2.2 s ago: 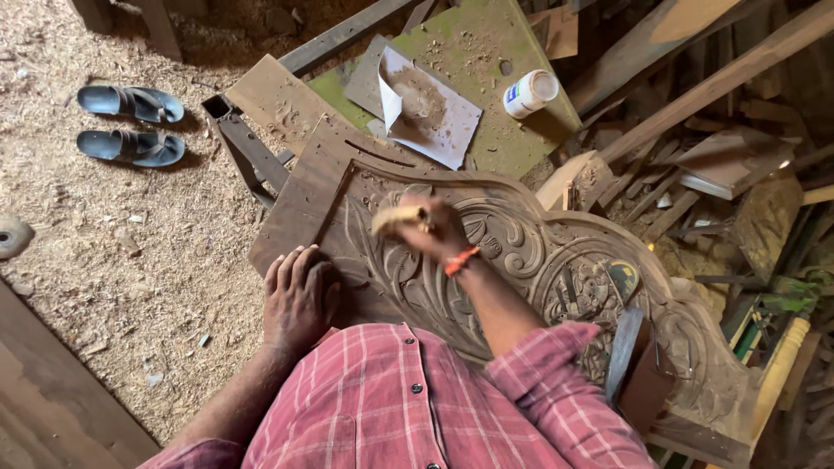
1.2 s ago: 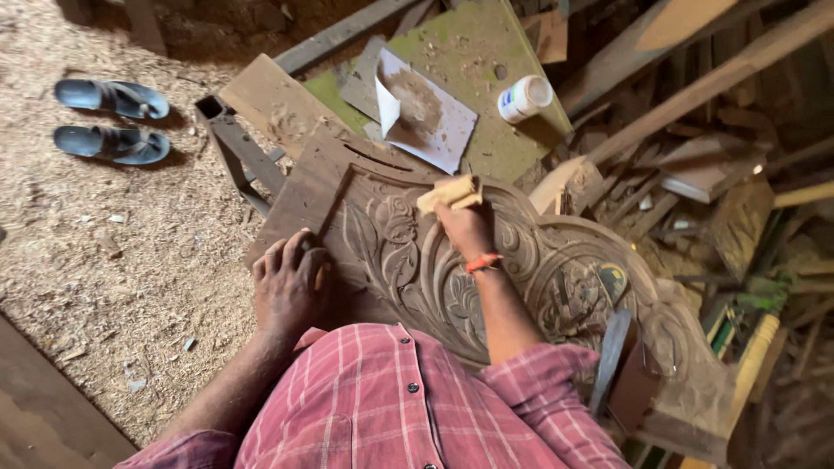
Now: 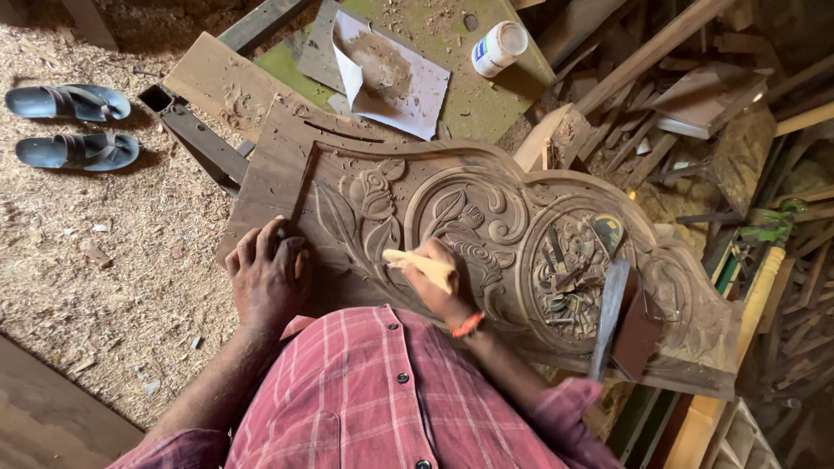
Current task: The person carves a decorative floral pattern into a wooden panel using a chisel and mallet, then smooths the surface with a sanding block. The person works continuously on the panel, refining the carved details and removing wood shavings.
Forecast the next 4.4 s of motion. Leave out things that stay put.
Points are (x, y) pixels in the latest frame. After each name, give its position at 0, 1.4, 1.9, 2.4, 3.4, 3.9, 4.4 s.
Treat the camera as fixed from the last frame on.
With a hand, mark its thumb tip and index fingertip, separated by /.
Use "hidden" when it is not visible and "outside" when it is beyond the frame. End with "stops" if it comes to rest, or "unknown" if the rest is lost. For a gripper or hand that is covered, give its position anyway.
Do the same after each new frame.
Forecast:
pale wooden hand brush: (422, 267) (431, 195) (442, 188) (419, 190) (409, 161) (344, 173) (330, 138)
left hand: (304, 254)/(298, 241) (302, 248)/(294, 238) (303, 251)/(297, 240) (325, 264)/(311, 235) (334, 272)/(324, 243) stops
right hand: (407, 267)/(417, 268) (419, 198)/(424, 195) (428, 183)/(434, 183) (413, 179)/(424, 183) (395, 158)/(395, 149) (343, 162)/(346, 159) (316, 147)/(314, 133)

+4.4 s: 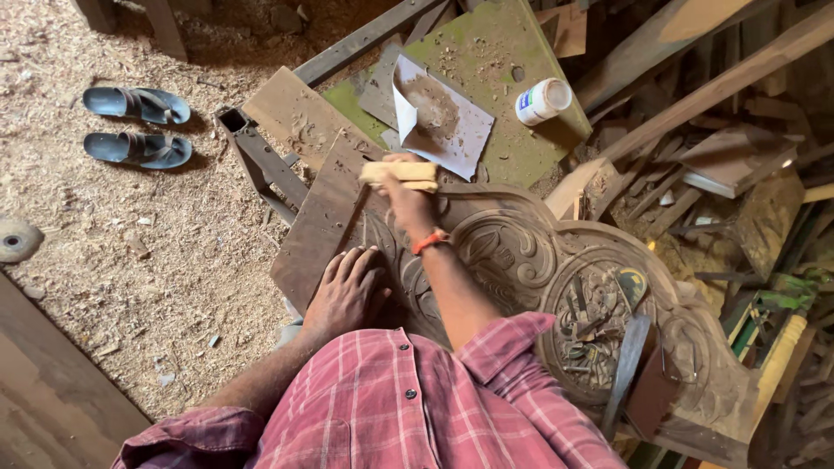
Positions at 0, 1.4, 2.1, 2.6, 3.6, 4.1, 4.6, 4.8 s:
pale wooden hand brush: (399, 175) (457, 246) (453, 222) (461, 212) (371, 205) (356, 170) (322, 172) (343, 148)
left hand: (387, 292)/(378, 266) (385, 290)/(380, 268) (371, 291)/(358, 270) (375, 291)/(363, 270) (282, 248)/(293, 245) (334, 284)/(327, 271) (353, 305)/(347, 289) (353, 308)/(349, 294)
right hand: (385, 181)/(385, 168) (449, 253)/(446, 243) (442, 227)/(445, 217) (449, 210)/(448, 209) (357, 200)/(356, 193) (343, 183)/(337, 176) (335, 192)/(331, 178) (332, 154)/(343, 147)

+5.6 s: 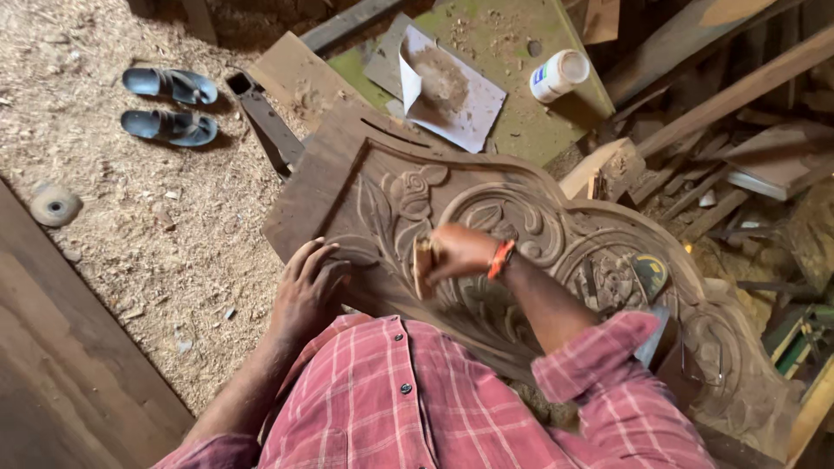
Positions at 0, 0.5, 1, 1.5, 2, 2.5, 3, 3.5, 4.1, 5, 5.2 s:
pale wooden hand brush: (422, 266) (401, 231) (375, 235) (336, 240) (370, 182) (368, 206) (358, 208) (365, 152) (412, 141) (501, 271) (521, 328)
left hand: (347, 280)/(344, 262) (372, 297)/(358, 274) (378, 310)/(356, 291) (370, 314)/(358, 296) (360, 308)/(356, 298) (353, 284)/(350, 271) (349, 267)/(344, 260) (347, 254)/(345, 254) (346, 252)/(342, 251) (383, 263)/(393, 221) (373, 204)/(380, 153)
right hand: (424, 280)/(423, 267) (409, 240)/(406, 229) (373, 236)/(377, 232) (332, 249)/(343, 240) (370, 189)/(376, 178) (376, 215)/(380, 207) (357, 209)/(361, 205) (359, 152)/(365, 145) (407, 134)/(406, 136) (485, 265)/(486, 257) (510, 319)/(509, 316)

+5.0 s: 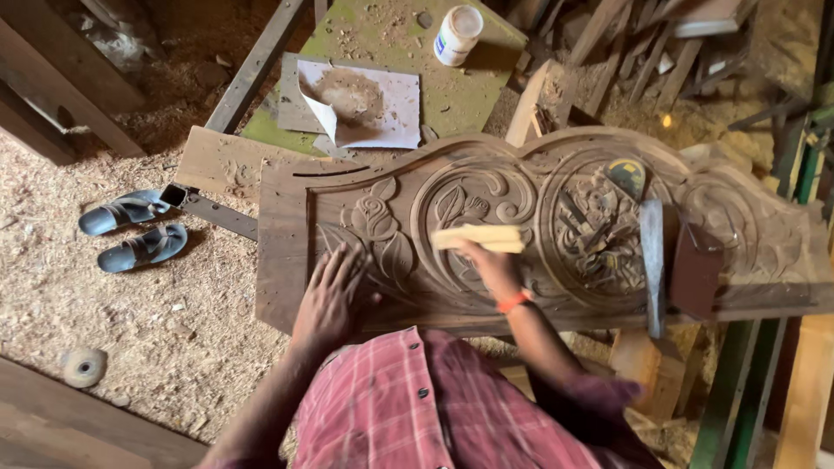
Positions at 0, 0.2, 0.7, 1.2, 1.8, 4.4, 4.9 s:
pale wooden hand brush: (478, 238) (522, 274) (554, 285) (578, 269) (582, 292) hidden hidden
left hand: (377, 294)/(365, 255) (342, 248)/(321, 204) (252, 222)/(205, 205) (283, 270)/(249, 250) (275, 270)/(260, 243) (235, 314)/(205, 280) (196, 321)/(203, 289)
right hand: (462, 242)/(460, 234) (509, 272)/(507, 269) (539, 280)/(539, 273) (564, 258)/(561, 257) (563, 278)/(565, 281) unknown

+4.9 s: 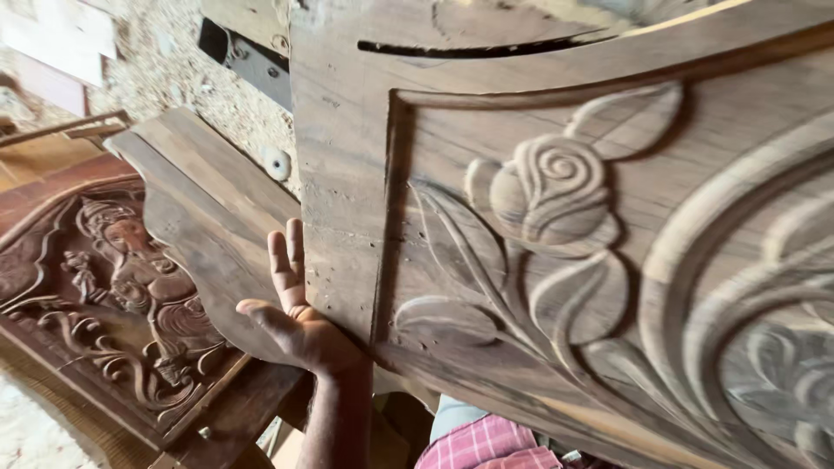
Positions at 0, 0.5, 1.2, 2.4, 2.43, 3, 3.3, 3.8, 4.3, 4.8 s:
pale wooden hand brush: hidden hidden outside outside outside outside outside outside outside (816, 208)
left hand: (244, 316)/(283, 239) (407, 391)/(346, 339) (709, 337)/(643, 240) outside outside (556, 387)/(572, 317) (604, 374)/(572, 303) (516, 376)/(475, 301) (538, 394)/(506, 325) (515, 387)/(513, 333)

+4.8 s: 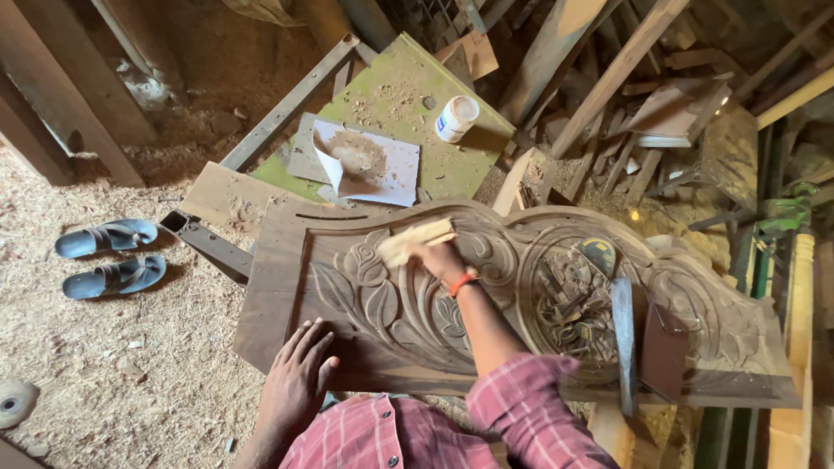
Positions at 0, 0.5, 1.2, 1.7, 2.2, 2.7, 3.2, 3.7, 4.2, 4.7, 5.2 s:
pale wooden hand brush: (417, 242) (397, 255) (350, 307) (356, 353) (473, 352) (547, 357) (661, 356) (672, 344) stops
small metal carving chisel: hidden hidden hidden hidden hidden hidden hidden hidden (506, 312) (464, 328) (444, 317)
left hand: (334, 359)/(328, 332) (310, 338)/(288, 307) (247, 325)/(231, 302) (310, 323)/(307, 293) (357, 357)/(361, 342) (396, 359)/(401, 340) (430, 365)/(428, 323) (458, 391)/(462, 348) (401, 341)/(381, 311) (384, 333)/(376, 305) (383, 336)/(374, 305)
right hand: (415, 236)/(415, 230) (378, 253)/(381, 253) (343, 316)/(346, 312) (347, 359)/(365, 354) (483, 354)/(486, 342) (556, 358)/(554, 351) (658, 361)/(664, 361) (613, 314)/(613, 301) (511, 316)/(515, 305) (464, 341)/(455, 331) (445, 326)/(438, 321)

